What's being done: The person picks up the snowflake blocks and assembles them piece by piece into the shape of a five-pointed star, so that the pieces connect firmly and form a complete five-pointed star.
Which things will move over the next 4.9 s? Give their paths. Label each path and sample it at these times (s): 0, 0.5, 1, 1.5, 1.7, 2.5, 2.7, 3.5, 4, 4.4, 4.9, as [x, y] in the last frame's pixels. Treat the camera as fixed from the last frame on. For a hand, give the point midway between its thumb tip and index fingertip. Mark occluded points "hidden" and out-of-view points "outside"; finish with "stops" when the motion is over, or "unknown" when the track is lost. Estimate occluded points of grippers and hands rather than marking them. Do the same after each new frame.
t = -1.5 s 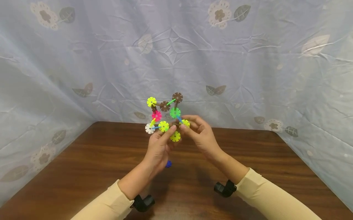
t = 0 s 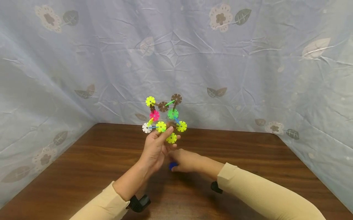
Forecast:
multicolored snowflake block star: [165, 118] [166, 118] [168, 118] [168, 117] [167, 117] [170, 117] [171, 117] [175, 118] [178, 121] [182, 124] [182, 123]
dark blue snowflake block: [173, 166] [183, 149] [180, 134] [179, 134] [179, 136] [184, 125] [184, 125] [187, 125] [188, 132] stops
left hand: [171, 127] [172, 127] [175, 127] [175, 125] [174, 125] [178, 128] [179, 128] [183, 133] [185, 139] stops
right hand: [169, 165] [182, 150] [181, 134] [180, 134] [180, 136] [184, 126] [184, 125] [187, 128] [187, 134] stops

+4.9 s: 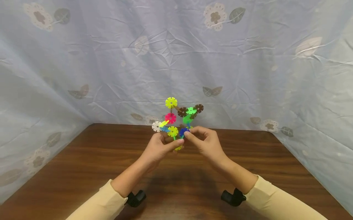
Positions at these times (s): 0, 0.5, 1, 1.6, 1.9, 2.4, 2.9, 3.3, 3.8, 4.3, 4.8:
multicolored snowflake block star: [178, 122] [177, 124] [179, 126] [178, 127] [179, 126] [178, 127] [176, 127] [176, 127] [177, 128] [179, 130] [180, 131]
dark blue snowflake block: [184, 133] [183, 130] [184, 131] [183, 133] [184, 133] [183, 134] [180, 133] [178, 135] [179, 138] [180, 141] [180, 143]
left hand: [182, 139] [183, 137] [184, 137] [182, 140] [179, 139] [179, 139] [176, 135] [176, 135] [176, 137] [178, 140] [178, 141]
right hand: [184, 135] [194, 139] [184, 138] [186, 136] [189, 134] [188, 134] [187, 137] [188, 138] [187, 140] [187, 144] [187, 147]

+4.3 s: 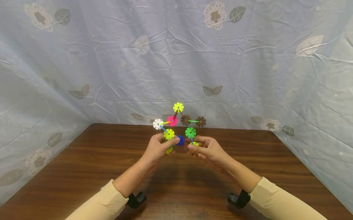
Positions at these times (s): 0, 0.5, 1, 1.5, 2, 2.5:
left hand: [178, 139] [178, 141] [178, 142] [180, 138] [161, 126] [160, 127]
right hand: [187, 144] [187, 146] [186, 148] [186, 145] [189, 142] [193, 138]

